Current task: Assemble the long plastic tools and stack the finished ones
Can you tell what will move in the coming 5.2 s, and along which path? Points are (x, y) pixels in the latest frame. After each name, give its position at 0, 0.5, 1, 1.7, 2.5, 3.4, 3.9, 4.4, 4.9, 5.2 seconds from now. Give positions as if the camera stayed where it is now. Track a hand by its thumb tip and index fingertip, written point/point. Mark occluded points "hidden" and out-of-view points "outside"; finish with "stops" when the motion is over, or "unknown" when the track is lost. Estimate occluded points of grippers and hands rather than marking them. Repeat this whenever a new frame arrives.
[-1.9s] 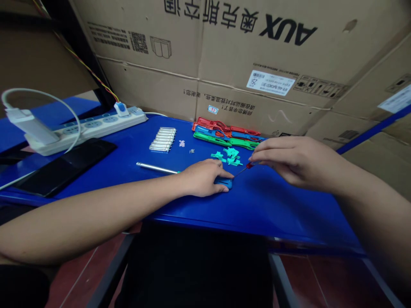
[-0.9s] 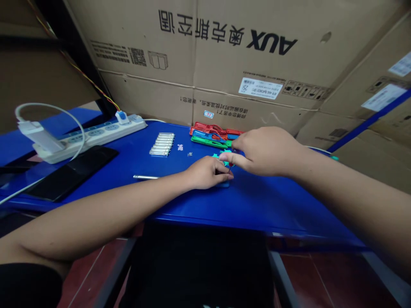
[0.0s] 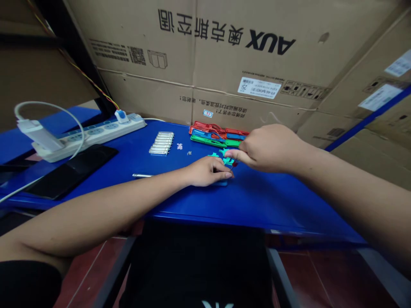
small red-handled screwdriver: (232, 166) (230, 166) (233, 166) (229, 168) (230, 165) (219, 169) (231, 171) stops
assembled blue long lighter: (220, 183) (219, 184) (220, 183) (220, 182) (219, 181) (206, 178) (210, 137) (249, 117) (326, 192) (333, 187)
left hand: (231, 176)/(233, 179) (229, 177)/(229, 183) (231, 182)/(234, 180) (226, 194)/(231, 179) (227, 195)/(230, 181) (197, 183)/(200, 174) (212, 173)/(216, 166) (215, 174)/(210, 178) (216, 176)/(215, 179) (216, 176)/(215, 179)
right hand: (230, 155)/(245, 156) (233, 157)/(236, 156) (230, 155)/(249, 159) (233, 168)/(233, 161) (233, 168)/(240, 166) (227, 174)/(224, 167) (222, 157)/(219, 149) (252, 140)/(249, 130) (331, 200)/(333, 198) (335, 194)/(334, 196)

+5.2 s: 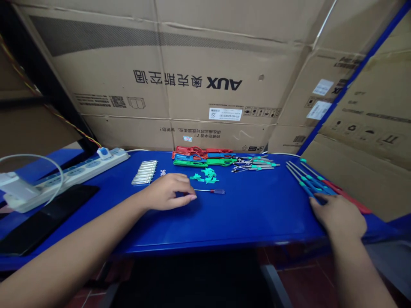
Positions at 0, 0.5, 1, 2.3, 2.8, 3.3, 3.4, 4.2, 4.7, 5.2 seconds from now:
assembled blue long lighter: (307, 188) (315, 194) stops
blue handle shell half: (188, 157) (188, 157) (188, 158) (209, 208) (210, 209) (207, 208) (207, 208) (205, 207) (202, 207) (201, 206)
metal nozzle rod with wired igniter: hidden hidden (256, 167) (259, 169) (251, 168) (238, 183) (235, 190) (218, 209) (214, 206) (215, 201)
left hand: (194, 198)/(196, 201) (177, 159)/(177, 158) (177, 154)/(170, 150) (189, 203)/(194, 201) (202, 220)/(206, 205) (197, 187)/(204, 172) (193, 189)/(204, 176) (198, 217)/(198, 214) (200, 209)/(199, 208) (197, 214)/(201, 202)
right hand: (310, 195)/(311, 197) (264, 144)/(262, 144) (266, 152)/(263, 153) (253, 174)/(253, 173) (243, 173)/(242, 171) (232, 190)/(231, 187) (229, 197)/(227, 195) (218, 214)/(211, 211) (210, 210)/(203, 208) (212, 200)/(204, 202)

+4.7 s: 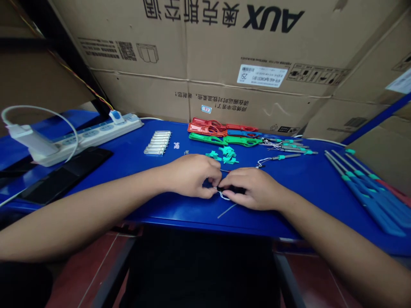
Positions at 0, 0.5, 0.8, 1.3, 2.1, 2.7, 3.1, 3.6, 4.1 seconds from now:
blue handle shell half: (217, 188) (215, 187) (215, 186) (215, 187) (215, 188) (216, 188) (217, 188) (232, 189) (232, 190)
metal nozzle rod with wired igniter: (232, 190) (233, 185) (234, 183) (234, 185) (232, 186) (232, 188) (231, 190) (250, 190) (250, 191)
left hand: (215, 190)/(214, 189) (211, 195)/(216, 183) (210, 191)/(219, 182) (213, 187)/(220, 184) (213, 187)/(219, 184) (215, 185)/(220, 184) (221, 183)/(220, 184) (226, 194)/(233, 191) (226, 196)/(234, 195)
right hand: (226, 194)/(219, 190) (229, 183)/(220, 183) (234, 181)/(225, 181) (230, 185)/(222, 184) (230, 186)/(220, 186) (229, 187)/(219, 187) (233, 187)/(222, 190) (245, 197)/(242, 193) (245, 193)/(241, 195)

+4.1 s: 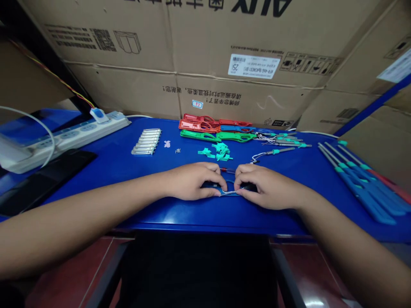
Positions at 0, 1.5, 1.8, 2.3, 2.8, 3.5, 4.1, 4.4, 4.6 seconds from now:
metal nozzle rod with wired igniter: (245, 188) (249, 194) (248, 197) (247, 200) (240, 197) (244, 195) (243, 193) stops
right hand: (240, 190)/(235, 193) (244, 198)/(243, 192) (244, 199)/(244, 192) (239, 196)/(238, 199) (239, 196)/(239, 200) (241, 193)/(234, 196) (241, 193)/(235, 193) (243, 191)/(233, 192) (243, 191)/(232, 191)

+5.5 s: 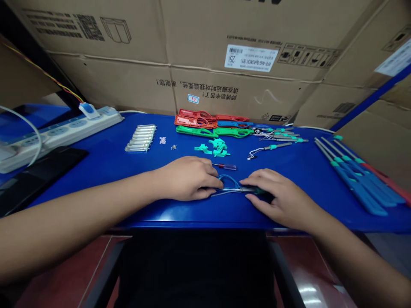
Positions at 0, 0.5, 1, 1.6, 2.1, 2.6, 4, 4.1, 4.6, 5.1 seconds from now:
blue handle shell half: (225, 186) (227, 184) (227, 182) (228, 187) (227, 187) (224, 188) (204, 184) (201, 184) stops
green plastic trigger: hidden hidden hidden hidden hidden (222, 152) (220, 145) (221, 145) (214, 151) (213, 167)
left hand: (215, 192)/(224, 189) (214, 191)/(226, 189) (216, 192)/(226, 188) (217, 196)/(225, 194) (216, 198)/(225, 193) (215, 198)/(225, 194) (194, 181)/(205, 180) (198, 166)/(204, 166) (211, 154)/(213, 148) (202, 153)/(200, 156)
right hand: (250, 195)/(239, 185) (250, 186)/(236, 186) (248, 186)/(237, 185) (247, 190)/(241, 192) (248, 191)/(236, 191) (247, 191)/(235, 192) (226, 148)/(222, 145) (227, 145)/(223, 143) (219, 153)/(216, 148) (230, 155)/(227, 158)

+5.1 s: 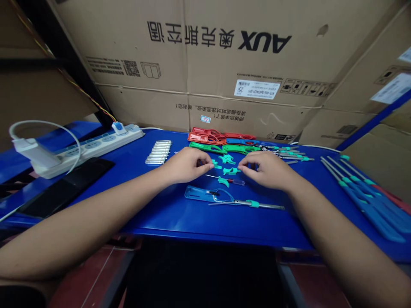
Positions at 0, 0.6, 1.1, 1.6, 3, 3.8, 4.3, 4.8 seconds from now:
blue handle shell half: (213, 196) (213, 196) (213, 196) (219, 199) (215, 202) (211, 205) (208, 204) (207, 203)
metal nozzle rod with wired igniter: (253, 204) (253, 204) (253, 204) (245, 200) (243, 205) (240, 205) (230, 206) (223, 206)
green plastic trigger: (223, 181) (223, 175) (227, 172) (224, 196) (226, 200) (221, 203) stops
left hand: (214, 167)/(211, 170) (221, 175)/(219, 177) (221, 173)/(223, 168) (216, 209)/(213, 206) (208, 210)/(216, 197) (204, 212)/(217, 197) (205, 212)/(216, 198) (210, 213)/(218, 196)
right hand: (239, 170)/(237, 173) (228, 179)/(226, 173) (235, 177)/(236, 180) (236, 199)/(234, 204) (238, 204)/(238, 210) (232, 206)/(231, 212) (231, 205)/(230, 210) (225, 202)/(227, 209)

